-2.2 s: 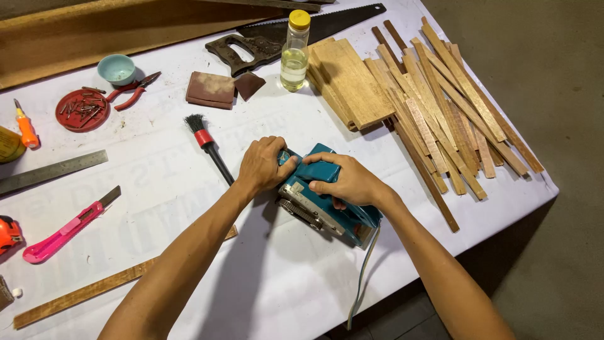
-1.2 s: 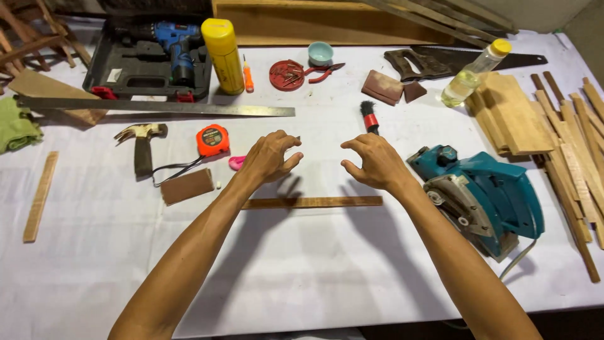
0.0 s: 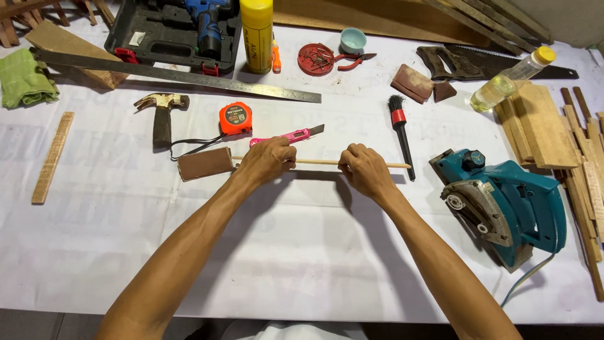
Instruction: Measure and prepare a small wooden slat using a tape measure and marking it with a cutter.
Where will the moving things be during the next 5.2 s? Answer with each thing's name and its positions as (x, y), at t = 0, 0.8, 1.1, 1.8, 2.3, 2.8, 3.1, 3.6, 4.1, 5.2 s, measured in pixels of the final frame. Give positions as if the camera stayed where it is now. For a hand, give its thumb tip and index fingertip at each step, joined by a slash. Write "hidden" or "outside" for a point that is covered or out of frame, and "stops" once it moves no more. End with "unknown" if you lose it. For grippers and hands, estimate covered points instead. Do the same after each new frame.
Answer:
thin wooden slat: (321, 162) (320, 166) (320, 167) (313, 170) (313, 170) (313, 170) (313, 170) (313, 170) (312, 164) (268, 168)
brown sandpaper block: (205, 163) (205, 163) (205, 163) (210, 166) (203, 168) (208, 161) (261, 147) (357, 163) (326, 163) (337, 159)
left hand: (292, 164)/(286, 162) (297, 174)/(287, 171) (284, 166)/(291, 166) (219, 167)/(219, 153) (191, 172)/(186, 157) (188, 165)/(184, 158) (244, 146)/(243, 139) (354, 163)/(358, 153) (327, 167)/(328, 155) (344, 188)/(356, 154)
right hand: (342, 165)/(346, 166) (338, 179)/(340, 176) (341, 176)/(340, 173) (266, 163)/(257, 147) (216, 177)/(203, 150) (217, 162)/(210, 153) (275, 147)/(267, 140) (373, 167)/(368, 155) (380, 167)/(380, 163) (383, 171)/(385, 154)

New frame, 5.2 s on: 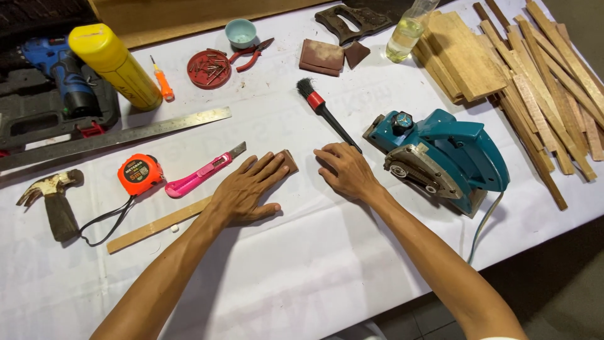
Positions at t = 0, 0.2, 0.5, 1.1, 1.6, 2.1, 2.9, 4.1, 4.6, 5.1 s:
thin wooden slat: (210, 204) (210, 204) (210, 204) (210, 204) (223, 199) (263, 188) (254, 183) (261, 189) (269, 191) (267, 185)
brown sandpaper block: (274, 170) (285, 160) (281, 161) (269, 167) (243, 187) (314, 161) (313, 154) (307, 158) (267, 182) (316, 146)
left hand: (283, 208)/(285, 166) (292, 194)/(297, 159) (279, 171)/(283, 153) (267, 173)/(275, 149) (242, 202)/(256, 181) (319, 180)/(333, 159) (312, 177)/(329, 156) (310, 181)/(326, 158) (272, 205)/(286, 180) (323, 170)/(334, 146)
right hand: (321, 173)/(316, 154) (314, 171)/(310, 154) (302, 171)/(302, 145) (288, 162)/(277, 152) (298, 174)/(294, 163) (347, 156)/(341, 141) (340, 159)/(338, 133) (343, 156)/(337, 147) (347, 157)/(339, 150) (344, 152)/(338, 143)

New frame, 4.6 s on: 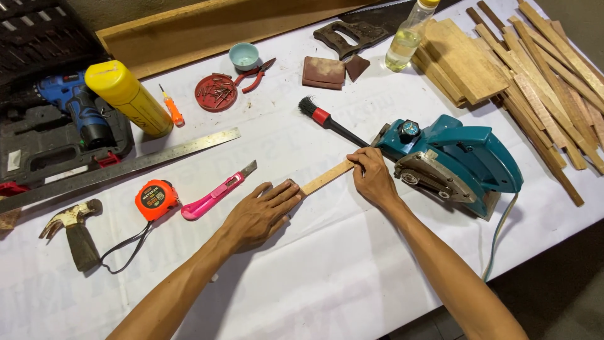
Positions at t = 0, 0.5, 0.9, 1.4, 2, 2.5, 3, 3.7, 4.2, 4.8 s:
thin wooden slat: (281, 204) (282, 194) (283, 202) (284, 198) (287, 201) (286, 201) (284, 204) (281, 208) (272, 203) (281, 190)
brown sandpaper block: (281, 196) (325, 159) (289, 190) (312, 175) (300, 186) (296, 188) (337, 157) (246, 184) (219, 191) (219, 191)
left hand: (288, 218)/(300, 193) (335, 180)/(344, 155) (295, 213)/(306, 188) (318, 196)/(330, 172) (307, 209)/(318, 184) (301, 210)/(313, 185) (343, 177)/(355, 154) (243, 198)/(258, 187) (257, 226)/(248, 212) (288, 209)/(275, 211)
right hand: (357, 165)/(349, 158) (354, 160)/(347, 152) (356, 163)/(348, 155) (356, 160)/(349, 154) (357, 163)/(348, 156) (358, 160)/(349, 155) (360, 162)/(353, 140) (288, 195)/(284, 182) (271, 211)/(267, 201) (288, 187)/(272, 176)

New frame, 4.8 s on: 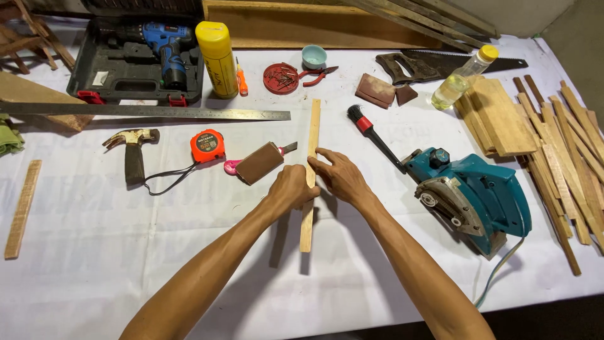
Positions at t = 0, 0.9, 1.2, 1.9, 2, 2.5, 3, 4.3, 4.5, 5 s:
thin wooden slat: (311, 176) (325, 187) stops
brown sandpaper block: (260, 162) (268, 159) (257, 161) (286, 156) (296, 162) (313, 188) (313, 172) (319, 190) (318, 184) (313, 145)
left hand: (315, 190)/(302, 189) (274, 171)/(266, 146) (258, 165)/(251, 147) (288, 169)/(285, 157) (300, 167)/(297, 159) (324, 187)/(309, 176) (325, 173)/(322, 161) (347, 217)/(329, 181) (347, 209)/(328, 174) (343, 163)/(324, 132)
right hand: (320, 171)/(309, 158) (293, 167)/(281, 139) (274, 156)/(255, 136) (297, 157)/(292, 153) (307, 162)/(303, 155) (331, 198)/(332, 156) (328, 202)/(336, 146) (334, 207)/(332, 173) (330, 204)/(332, 167) (329, 168)/(327, 128)

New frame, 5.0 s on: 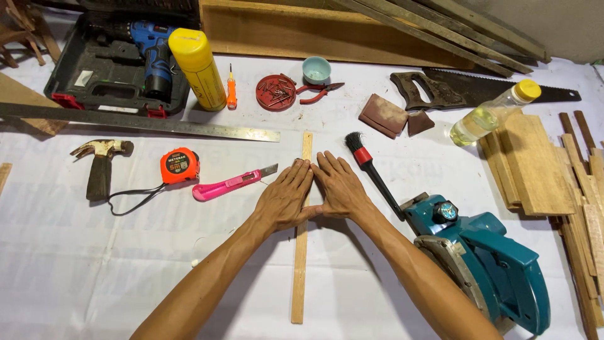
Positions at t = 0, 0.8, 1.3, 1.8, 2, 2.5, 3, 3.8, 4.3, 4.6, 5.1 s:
brown sandpaper block: (297, 179) (297, 172) (295, 229) (294, 215) (295, 187) (301, 149) (300, 187) (297, 217) (298, 149) (301, 141) (296, 188)
left hand: (323, 209)/(309, 168) (323, 210)/(308, 161) (317, 266)/(304, 216) (319, 249)/(303, 202) (321, 217)/(305, 174) (327, 176)/(309, 139) (328, 220)/(310, 176) (320, 253)/(306, 206) (323, 175)/(306, 136) (324, 167)/(307, 128) (321, 221)/(305, 176)
right hand: (311, 209)/(314, 162) (304, 197)/(313, 155) (300, 262)/(313, 211) (319, 246)/(311, 206) (316, 218)/(310, 178) (310, 192)/(316, 142) (321, 219)/(316, 180) (307, 246)/(313, 208) (309, 187)/(312, 138) (304, 190)/(312, 132) (310, 220)/(313, 180)

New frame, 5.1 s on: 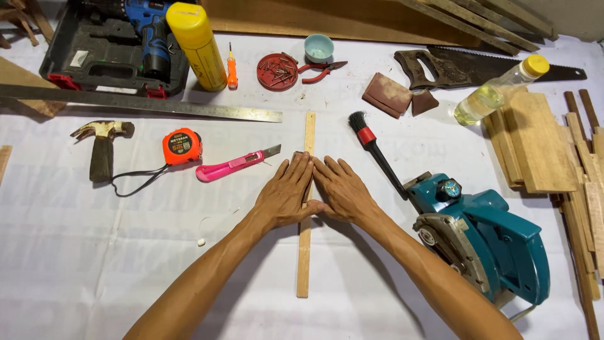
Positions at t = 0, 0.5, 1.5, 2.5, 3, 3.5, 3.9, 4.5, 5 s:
brown sandpaper block: (300, 173) (300, 224) (307, 124) (304, 235) (307, 167) (308, 121) (307, 161) (308, 241) (306, 178)
left hand: (325, 206)/(308, 161) (313, 273)/(300, 220) (326, 150)/(307, 117) (322, 280)/(303, 231) (327, 201)/(307, 159) (328, 143)/(308, 115) (326, 196)/(305, 153) (329, 282)/(306, 234) (328, 206)/(306, 168)
right hand: (314, 205)/(316, 165) (301, 256)/(311, 216) (309, 170)/(313, 116) (312, 272)/(314, 228) (323, 200)/(314, 158) (313, 162)/(313, 114) (311, 198)/(312, 152) (316, 278)/(316, 231) (322, 208)/(313, 168)

